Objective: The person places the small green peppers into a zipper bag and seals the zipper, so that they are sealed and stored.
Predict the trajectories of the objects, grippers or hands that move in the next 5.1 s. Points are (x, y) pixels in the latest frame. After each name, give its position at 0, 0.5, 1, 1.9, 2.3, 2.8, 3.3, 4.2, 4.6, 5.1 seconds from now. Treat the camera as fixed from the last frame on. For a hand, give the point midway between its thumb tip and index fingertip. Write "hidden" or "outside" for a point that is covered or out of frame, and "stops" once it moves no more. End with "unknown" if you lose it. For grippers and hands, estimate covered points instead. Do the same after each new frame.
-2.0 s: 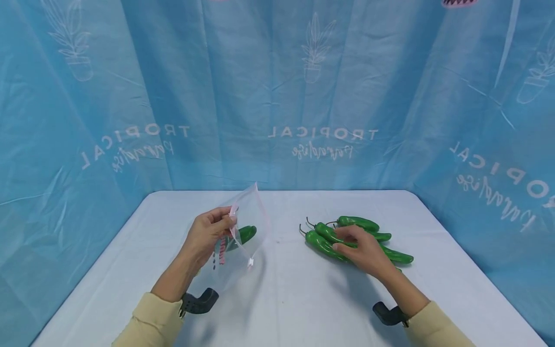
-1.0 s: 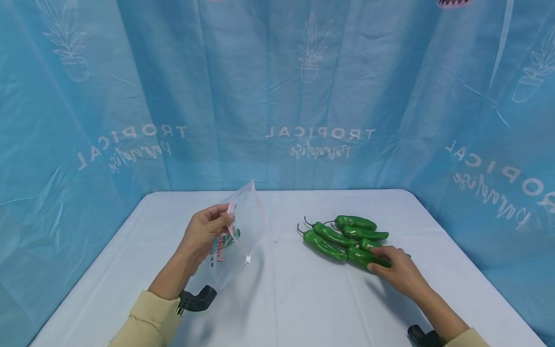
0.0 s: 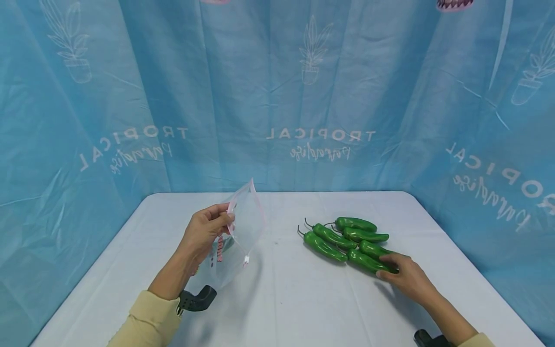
small green pepper: (370, 262) (371, 263) (372, 264) (375, 254) (366, 248) (347, 234) (320, 222) (293, 214) (285, 215) (277, 215)
right hand: (370, 265) (372, 269) (373, 269) (377, 255) (369, 248) (350, 235) (323, 223) (297, 214) (289, 214) (280, 213)

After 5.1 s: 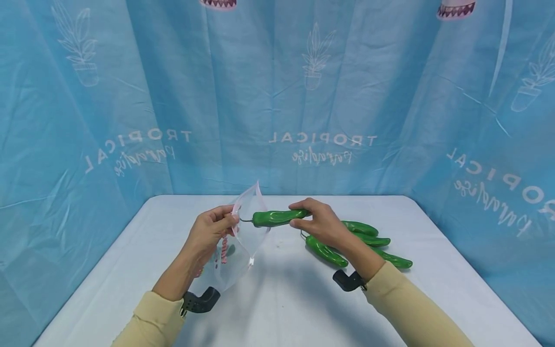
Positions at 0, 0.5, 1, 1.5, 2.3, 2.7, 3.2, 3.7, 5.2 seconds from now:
small green pepper: (280, 218) (273, 219) (267, 221) (262, 223) (256, 224) (253, 225) hidden hidden hidden
right hand: (283, 216) (277, 217) (271, 218) (264, 218) (254, 219) (249, 220) (250, 219) (261, 218) (313, 240)

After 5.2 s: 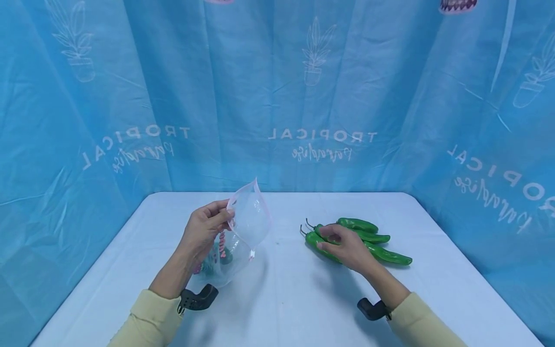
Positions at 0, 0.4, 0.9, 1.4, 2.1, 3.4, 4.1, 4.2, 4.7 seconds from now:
small green pepper: (321, 247) (321, 247) (321, 247) (323, 247) (324, 248) (325, 246) (326, 232) (324, 232) (320, 225)
right hand: (312, 237) (320, 242) (324, 247) (326, 251) (327, 253) (328, 245) (330, 232) (328, 231) (326, 225)

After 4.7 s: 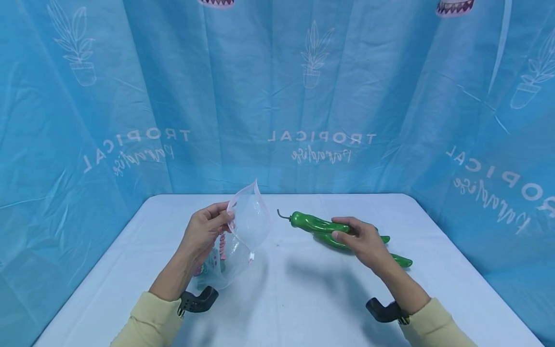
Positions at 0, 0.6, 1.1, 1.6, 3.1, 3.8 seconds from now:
small green pepper: (318, 226) (309, 221) (293, 221) (280, 222) (260, 223) (254, 227)
right hand: (325, 226) (316, 223) (300, 221) (287, 221) (263, 218) (254, 218)

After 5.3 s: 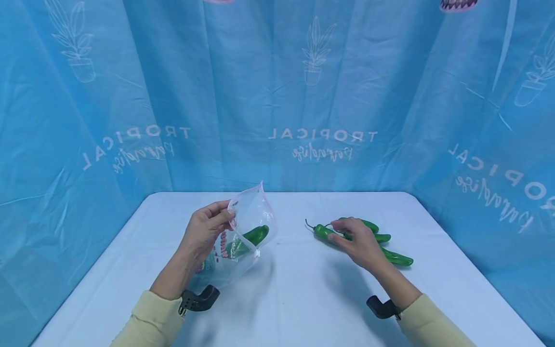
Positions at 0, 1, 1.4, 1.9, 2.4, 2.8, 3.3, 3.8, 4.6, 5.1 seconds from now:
small green pepper: (391, 256) (391, 256) (391, 256) (383, 254) (383, 255) (383, 256) (384, 254) (384, 246) (366, 238) (346, 236)
right hand: (323, 229) (369, 244) (379, 250) (383, 253) (385, 256) (385, 257) (386, 254) (385, 247) (366, 237) (347, 234)

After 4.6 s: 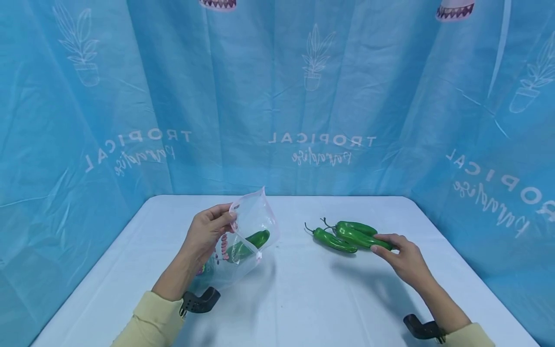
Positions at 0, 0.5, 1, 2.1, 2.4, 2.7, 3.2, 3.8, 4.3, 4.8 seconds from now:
small green pepper: (363, 239) (342, 236) (322, 231) (283, 221) (274, 223) (267, 223) (260, 225) (255, 226) (236, 247) (236, 247)
right hand: (364, 240) (346, 237) (324, 230) (286, 218) (277, 219) (270, 218) (261, 219) (253, 219) (253, 220) (267, 217)

